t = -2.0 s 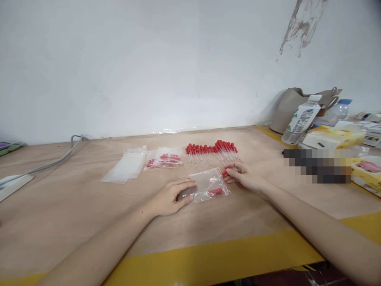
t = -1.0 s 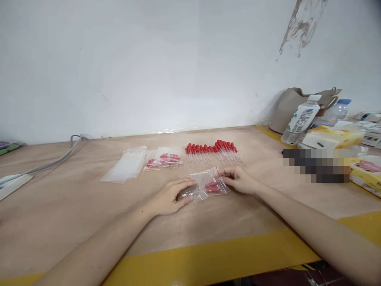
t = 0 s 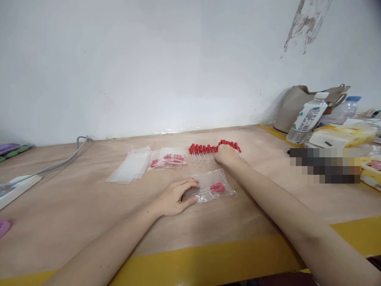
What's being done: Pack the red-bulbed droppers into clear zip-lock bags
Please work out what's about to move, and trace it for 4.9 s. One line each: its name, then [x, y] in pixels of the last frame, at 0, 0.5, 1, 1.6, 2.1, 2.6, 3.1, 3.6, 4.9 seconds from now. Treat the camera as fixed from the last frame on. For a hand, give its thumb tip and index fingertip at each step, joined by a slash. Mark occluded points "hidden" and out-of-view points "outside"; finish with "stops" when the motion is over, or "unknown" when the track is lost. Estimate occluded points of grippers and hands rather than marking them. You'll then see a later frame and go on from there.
red-bulbed dropper: hidden [227, 160] [230, 167] [222, 174] [212, 184] [208, 188] stops
right hand: [218, 153]/[219, 153] [225, 151]/[226, 149] [229, 163]/[233, 155] [230, 169]/[230, 168] [223, 185]/[217, 182] [229, 165]/[227, 164] [221, 150]/[223, 151] [221, 151]/[223, 151] [232, 161]/[237, 158]

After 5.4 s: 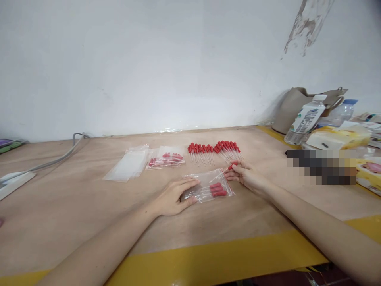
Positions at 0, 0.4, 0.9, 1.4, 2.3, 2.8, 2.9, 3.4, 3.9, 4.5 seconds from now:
red-bulbed dropper: [226, 171] [220, 179] [207, 183] stops
red-bulbed dropper: hidden hidden hidden hidden hidden hidden hidden [233, 162] [228, 167] [224, 171]
right hand: [231, 165]/[233, 163] [229, 180]/[227, 176] [217, 179]/[218, 180] [217, 179]/[223, 185] [225, 170]/[226, 170] [218, 150]/[220, 150] [218, 150]/[220, 150] [229, 154]/[236, 146] [226, 163]/[233, 156] [230, 169]/[232, 163]

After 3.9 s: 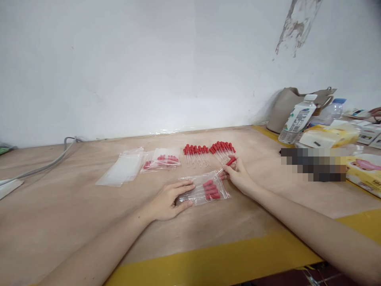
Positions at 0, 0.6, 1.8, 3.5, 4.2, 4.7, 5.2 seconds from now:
clear zip-lock bag: [204, 188] [204, 188] [203, 187] [169, 156] stops
clear zip-lock bag: hidden hidden [122, 167] hidden [194, 187] stops
red-bulbed dropper: [224, 168] [220, 172] [199, 181] hidden hidden hidden hidden
red-bulbed dropper: hidden hidden hidden hidden hidden [227, 166] [220, 172]
right hand: [222, 164]/[229, 157] [226, 170]/[228, 164] [214, 171]/[216, 176] [214, 154]/[213, 157] [214, 153]/[216, 156] [222, 163]/[232, 151] [220, 171]/[225, 164]

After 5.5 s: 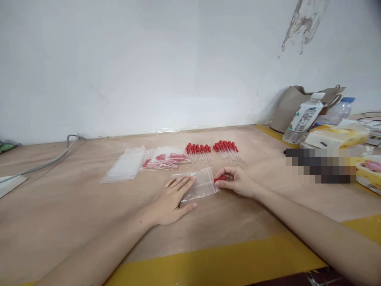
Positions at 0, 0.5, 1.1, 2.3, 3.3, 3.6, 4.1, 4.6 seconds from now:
red-bulbed dropper: [211, 182] [203, 184] [201, 187] [200, 193] stops
red-bulbed dropper: hidden hidden hidden hidden [226, 168] [217, 178] [207, 185] [202, 186]
right hand: [216, 185]/[217, 180] [213, 183]/[215, 181] [210, 185]/[210, 185] [221, 152]/[222, 153] [224, 165]/[231, 157] [224, 173]/[227, 171] [214, 186]/[213, 184] [215, 178]/[215, 184]

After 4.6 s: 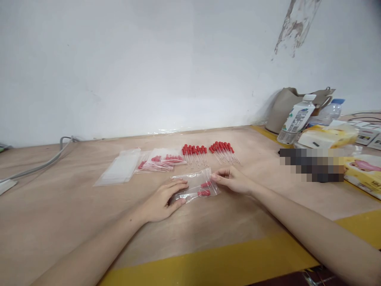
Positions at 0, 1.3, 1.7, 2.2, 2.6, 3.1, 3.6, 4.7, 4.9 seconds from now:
red-bulbed dropper: hidden hidden [227, 162] [213, 175] [206, 183] [195, 188] stops
left hand: [184, 200]/[190, 187] [184, 201]/[184, 196] [184, 201]/[190, 186] [183, 201]/[189, 184] [184, 200]/[189, 183] [185, 201]/[189, 189] [185, 201]/[184, 195] [184, 202]/[189, 184] [184, 202]/[189, 184]
right hand: [211, 179]/[211, 185] [211, 154]/[213, 155] [223, 157]/[229, 147] [219, 167]/[221, 165] [217, 181]/[212, 179] [214, 174]/[213, 177] [217, 151]/[220, 151] [219, 166]/[219, 164] [217, 174]/[216, 173]

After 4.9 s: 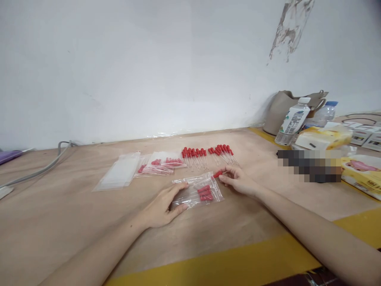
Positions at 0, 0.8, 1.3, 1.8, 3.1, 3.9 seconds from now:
red-bulbed dropper: [211, 179] [195, 187] stops
red-bulbed dropper: hidden hidden hidden hidden [224, 167] [212, 179]
left hand: [185, 205]/[190, 187] [186, 205]/[191, 186] [186, 205]/[186, 194] [186, 206]/[188, 192] unknown
right hand: [218, 177]/[217, 175] [210, 182]/[206, 184] [220, 164]/[219, 162] unknown

